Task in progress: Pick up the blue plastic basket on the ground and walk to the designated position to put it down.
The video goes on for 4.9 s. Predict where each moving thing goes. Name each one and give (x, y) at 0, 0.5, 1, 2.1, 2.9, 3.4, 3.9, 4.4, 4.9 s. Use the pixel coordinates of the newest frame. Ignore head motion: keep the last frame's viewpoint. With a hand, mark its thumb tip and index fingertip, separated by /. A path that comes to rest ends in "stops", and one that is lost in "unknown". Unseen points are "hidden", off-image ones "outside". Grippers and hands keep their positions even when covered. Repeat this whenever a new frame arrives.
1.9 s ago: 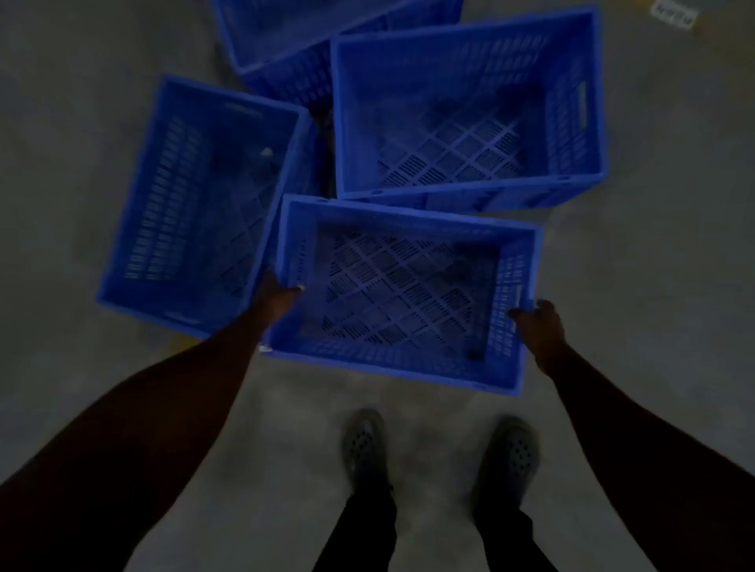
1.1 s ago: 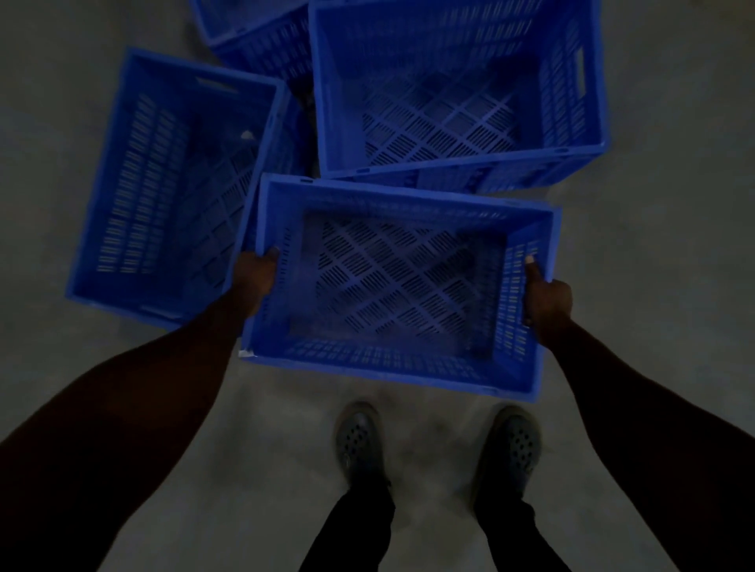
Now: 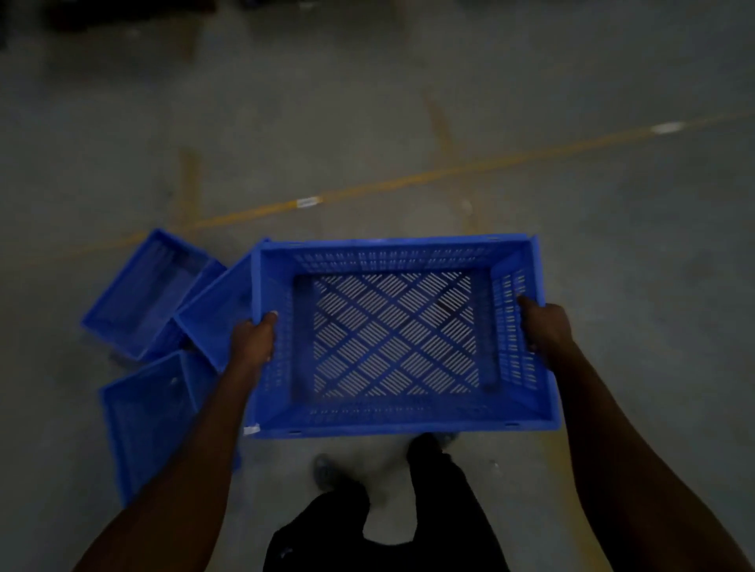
blue plastic basket with white corner label: (399, 335) (645, 277) outside outside outside outside outside outside outside
left hand: (274, 313)/(269, 331) (521, 196)/(515, 211) outside/(748, 92) outside outside outside outside outside outside
right hand: (518, 295)/(523, 319) outside outside outside outside outside outside outside outside

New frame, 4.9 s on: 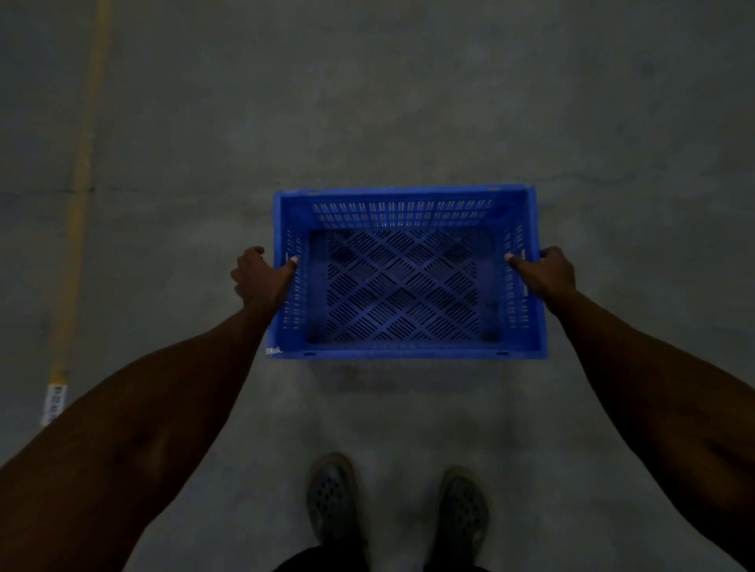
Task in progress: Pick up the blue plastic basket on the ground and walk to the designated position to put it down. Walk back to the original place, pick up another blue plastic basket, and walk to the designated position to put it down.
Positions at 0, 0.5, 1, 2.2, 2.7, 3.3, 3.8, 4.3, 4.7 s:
left hand: (295, 257)/(263, 254) (176, 195)/(202, 185) unknown
right hand: (507, 254)/(538, 258) outside/(725, 231) unknown

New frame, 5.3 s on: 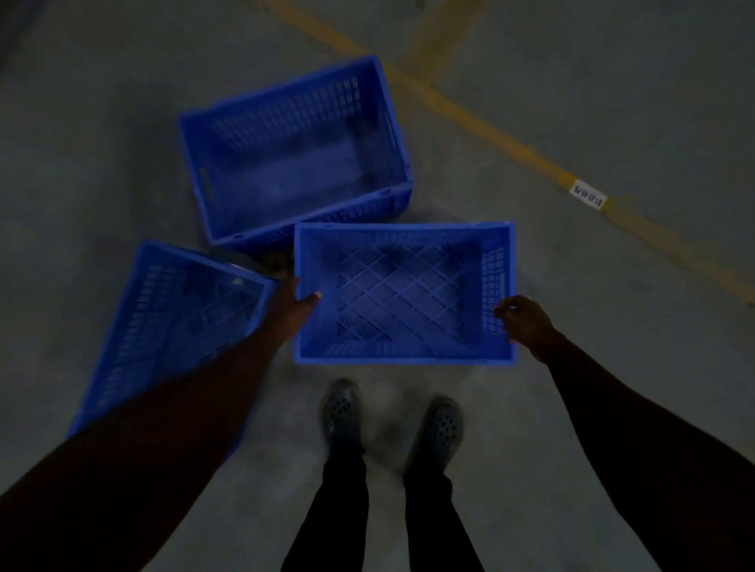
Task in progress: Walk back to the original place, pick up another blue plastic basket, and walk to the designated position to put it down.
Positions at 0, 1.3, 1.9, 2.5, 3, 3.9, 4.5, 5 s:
blue plastic basket: (405, 294) (415, 307) (499, 413) outside hidden hidden hidden hidden
left hand: (325, 293)/(306, 287) (305, 268)/(299, 292) (190, 296)/(141, 371) unknown
right hand: (498, 310)/(500, 310) (530, 279)/(537, 306) outside unknown

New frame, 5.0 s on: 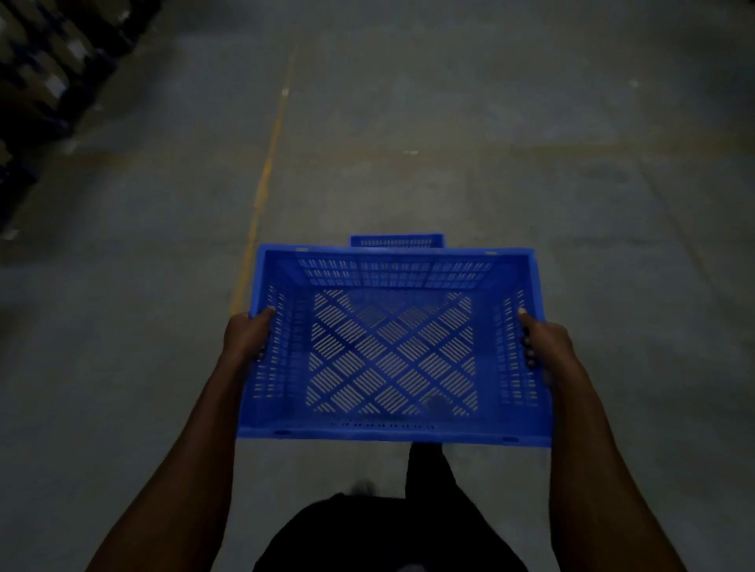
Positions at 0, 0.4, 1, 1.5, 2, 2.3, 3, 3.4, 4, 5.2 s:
blue plastic basket: (395, 346) (419, 247) (403, 196) (399, 225) (396, 237) stops
left hand: (272, 306)/(268, 325) (317, 229)/(314, 244) (331, 184)/(329, 197) (347, 216)/(346, 222) (348, 228)/(347, 234) (348, 229)/(347, 235) (348, 231)/(348, 237) (348, 231)/(347, 238) (350, 229)/(350, 235) (351, 242)/(347, 247)
right hand: (518, 309)/(524, 333) (514, 218)/(520, 235) (472, 185)/(476, 193) (450, 216)/(452, 224) (442, 228)/(444, 235) (442, 229)/(443, 235) (442, 229)/(443, 236) (443, 231)/(445, 237) (445, 229)/(447, 236) (448, 243)/(453, 246)

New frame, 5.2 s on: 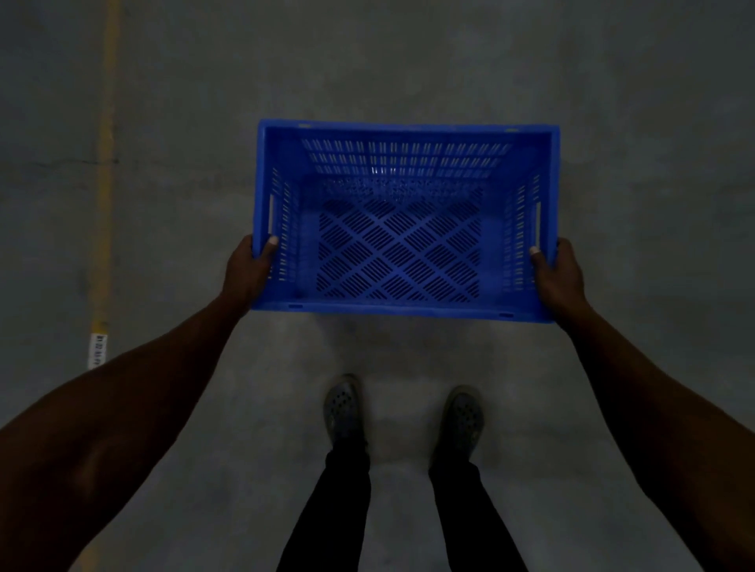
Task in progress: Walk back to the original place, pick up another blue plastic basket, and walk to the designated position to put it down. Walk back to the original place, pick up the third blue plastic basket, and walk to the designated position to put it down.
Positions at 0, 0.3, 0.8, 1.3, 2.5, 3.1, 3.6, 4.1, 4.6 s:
blue plastic basket: (405, 224) (406, 230) (407, 236) (401, 239) (423, 253) (423, 253) (423, 253) hidden hidden
left hand: (275, 237)/(271, 240) (273, 246)/(262, 244) (271, 251)/(263, 246) (269, 252)/(260, 247) outside/(11, 517) unknown
right hand: (534, 246)/(543, 247) (537, 252)/(548, 249) (537, 272)/(553, 249) (536, 276)/(551, 254) outside unknown

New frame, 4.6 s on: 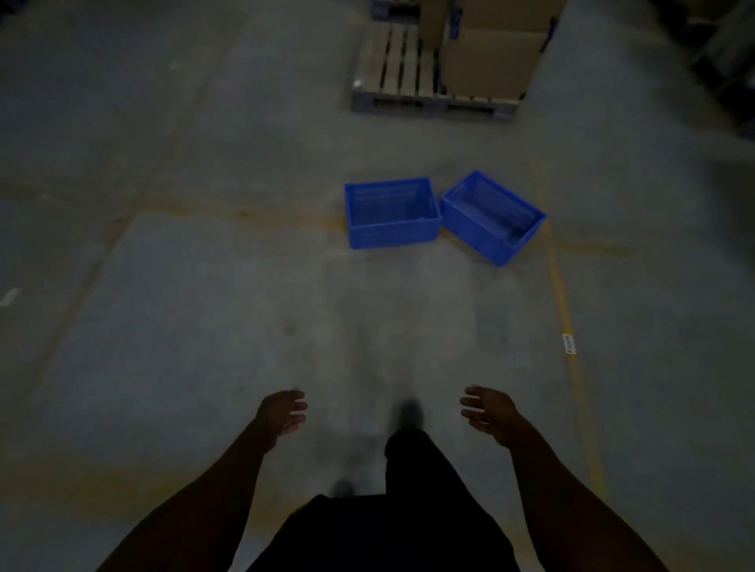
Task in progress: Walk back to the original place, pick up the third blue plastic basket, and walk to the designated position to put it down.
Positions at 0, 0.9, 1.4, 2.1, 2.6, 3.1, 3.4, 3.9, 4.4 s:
darker blue plastic basket: (393, 213) (393, 213) (393, 213) (391, 216) (392, 218) (390, 208) (398, 177) (432, 131) (466, 133)
left hand: (299, 391)/(304, 401) (349, 160)/(353, 164) (370, 138)/(370, 145) (361, 200)/(348, 206) (356, 202)/(356, 208) (353, 187)/(353, 193) (356, 150)/(355, 158) (378, 91)/(374, 99) (429, 65)/(418, 71)
right hand: (471, 393)/(464, 399) (466, 168)/(462, 170) (448, 142)/(446, 142) (429, 198)/(435, 201) (429, 198)/(430, 203) (428, 182)/(431, 192) (442, 149)/(445, 158) (493, 95)/(496, 103) (541, 117)/(537, 128)

